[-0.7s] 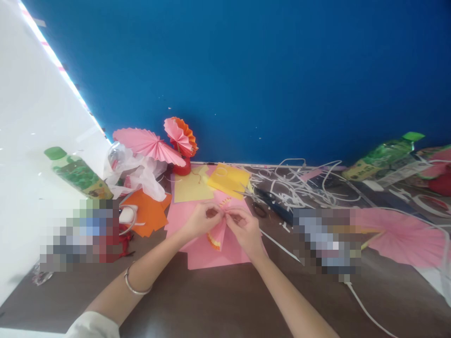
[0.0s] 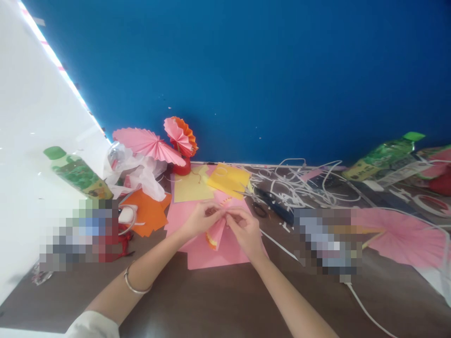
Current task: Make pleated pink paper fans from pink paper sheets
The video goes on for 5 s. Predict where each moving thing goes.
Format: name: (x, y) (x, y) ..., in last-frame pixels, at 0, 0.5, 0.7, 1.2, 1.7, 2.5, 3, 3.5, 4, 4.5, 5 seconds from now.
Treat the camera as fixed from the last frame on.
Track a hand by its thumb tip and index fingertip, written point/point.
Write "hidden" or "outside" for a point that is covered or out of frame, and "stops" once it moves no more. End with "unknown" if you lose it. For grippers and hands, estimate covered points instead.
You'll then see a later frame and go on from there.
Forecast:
small pink pleated fan with yellow-orange edge: (217, 230) (218, 231) (218, 231) (219, 231) (219, 229) (218, 228) (211, 224) (222, 235) (212, 225) (204, 212) (199, 206)
black-handled scissors: (257, 205) (257, 205) (257, 205) (257, 205) (257, 205) (257, 205) (257, 205) (257, 205) (256, 200) (256, 197) (239, 194)
left hand: (225, 211)/(225, 218) (223, 210)/(220, 218) (223, 209)/(221, 218) (222, 211)/(221, 219) (215, 212)/(214, 217) (214, 203)/(212, 213) (218, 206)/(220, 207) (227, 220)/(229, 213) (215, 208)/(217, 207) (199, 197)/(203, 193) (191, 191)/(196, 190)
right hand: (227, 215)/(225, 214) (225, 215)/(224, 214) (226, 214)/(225, 214) (229, 211)/(227, 212) (233, 209)/(230, 213) (234, 207)/(234, 214) (225, 214)/(225, 219) (230, 212)/(229, 217) (256, 201)/(257, 196) (264, 200)/(266, 198) (244, 200)/(250, 200)

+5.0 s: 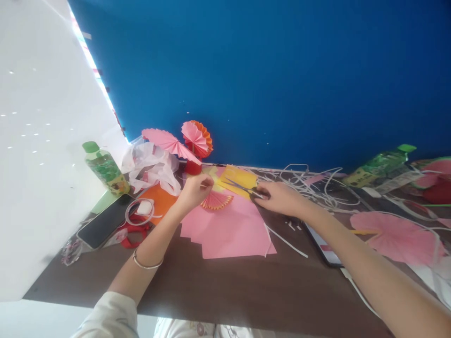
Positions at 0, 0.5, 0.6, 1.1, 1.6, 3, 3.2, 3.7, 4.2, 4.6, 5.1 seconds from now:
small pink pleated fan with yellow-orange edge: (216, 201) (211, 207) (209, 207) (208, 207) (210, 209) (226, 214) (231, 215) (231, 215) (228, 211) stops
black-handled scissors: (252, 192) (231, 201) (230, 201) (229, 201) (229, 202) (263, 209) stops
roll of white double-sided tape: (140, 212) (140, 212) (140, 212) (140, 212) (140, 212) (140, 212) (140, 212) (140, 212) (133, 215) (168, 201) (232, 226)
left hand: (209, 187)/(213, 187) (210, 188)/(215, 186) (211, 189)/(215, 187) (213, 189)/(217, 188) (213, 190)/(217, 187) (210, 206)/(217, 196) (215, 201)/(216, 192) (208, 209)/(211, 209) (156, 210)/(152, 201) (180, 204)/(179, 202) (226, 241)/(226, 214)
right hand: (256, 198)/(262, 198) (235, 205)/(246, 207) (233, 205)/(245, 207) (231, 205)/(244, 208) (232, 206)/(245, 210) (227, 217)/(226, 209) (230, 218)/(229, 211) (234, 219)/(231, 220) (236, 215)/(233, 216) (239, 214)/(236, 212) (238, 218)/(235, 215)

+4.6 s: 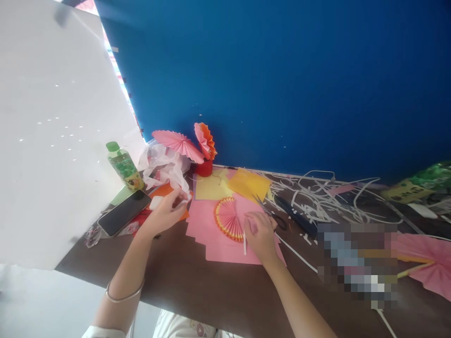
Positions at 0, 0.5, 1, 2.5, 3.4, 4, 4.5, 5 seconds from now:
roll of white double-sided tape: (176, 200) (238, 231) (238, 221) (224, 221) (215, 205) (220, 208) (214, 204) (214, 205)
short white tape scrap: (245, 244) (245, 247) (245, 245) (245, 246) (244, 240) (244, 238) (249, 226) hidden
left hand: (186, 204)/(186, 202) (228, 245)/(231, 218) (231, 234)/(238, 229) (214, 211)/(222, 211) (218, 221)/(223, 223) (218, 224)/(226, 221) (214, 219)/(219, 217) (215, 220)/(219, 219)
right hand: (247, 219)/(243, 218) (244, 223)/(241, 220) (240, 217)/(242, 225) (237, 222)/(237, 214) (246, 226)/(242, 224) (258, 217)/(257, 214) (245, 221)/(248, 217) (275, 214)/(279, 203)

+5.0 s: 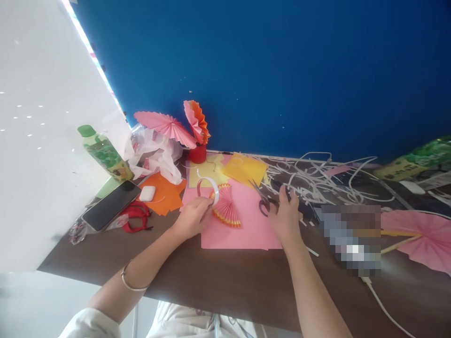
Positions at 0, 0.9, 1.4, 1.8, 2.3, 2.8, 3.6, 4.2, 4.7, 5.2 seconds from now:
roll of white double-sided tape: (208, 192) (217, 201) (216, 205) (215, 206) (217, 204) (203, 200) (198, 191) (189, 187) (185, 189) (188, 192)
long white tape strip: hidden hidden hidden hidden hidden (224, 210) (222, 205) (223, 198) stops
left hand: (209, 208)/(213, 206) (217, 217)/(222, 212) (219, 223)/(226, 220) (218, 223)/(226, 221) (217, 220)/(226, 217) (213, 211)/(215, 198) (206, 203)/(202, 181) (200, 200)/(203, 190) (201, 197)/(204, 194) (193, 186)/(203, 196)
right hand: (272, 198)/(276, 187) (235, 217)/(229, 208) (235, 222)/(226, 213) (235, 222)/(224, 215) (237, 217)/(230, 211) (236, 220)/(232, 215) (237, 219)/(233, 214) (251, 212)/(247, 210) (259, 207)/(256, 205) (252, 210)/(248, 209)

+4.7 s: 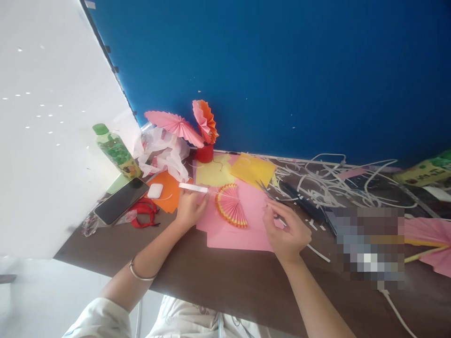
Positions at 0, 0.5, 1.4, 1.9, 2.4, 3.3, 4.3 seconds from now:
small pink pleated fan with yellow-orange edge: (230, 206) (230, 206) (230, 206) (230, 206) (244, 214) (243, 204) (254, 196)
roll of white double-sided tape: (193, 188) (196, 190) (169, 197) (173, 202) stops
long white tape strip: (236, 200) (232, 200) (240, 192) (250, 207) (254, 216) (297, 235) (271, 250)
left hand: (208, 195)/(211, 193) (201, 184)/(210, 195) (204, 192)/(201, 191) (231, 197)/(237, 199) (248, 214)/(245, 215) (225, 210)/(225, 209) (243, 214)/(243, 198)
right hand: (268, 208)/(266, 206) (261, 211)/(257, 210) (261, 205)/(258, 205) (258, 212)/(255, 210) (254, 217)/(255, 211) (293, 211)/(290, 208) (258, 222)/(256, 219)

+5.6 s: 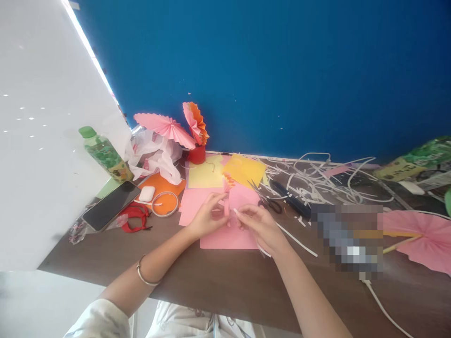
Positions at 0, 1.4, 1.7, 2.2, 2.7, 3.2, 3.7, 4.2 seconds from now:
small pink pleated fan with yellow-orange edge: (233, 200) (241, 197) (243, 199) (242, 200) (239, 199) (232, 196) stops
long white tape strip: (240, 217) (231, 212) (231, 213) (231, 213) (228, 214) (235, 213) (238, 204) (238, 205)
left hand: (229, 218)/(230, 194) (225, 228)/(240, 202) (225, 228)/(240, 203) (225, 230)/(240, 204) (224, 224)/(238, 202) (223, 224)/(233, 197) (227, 226)/(235, 199) (229, 227)/(235, 201)
right hand: (237, 213)/(237, 215) (235, 227)/(230, 232) (235, 227)/(229, 231) (234, 226)/(230, 232) (234, 224)/(225, 224) (239, 214)/(238, 208) (232, 213)/(236, 204) (233, 211)/(236, 205)

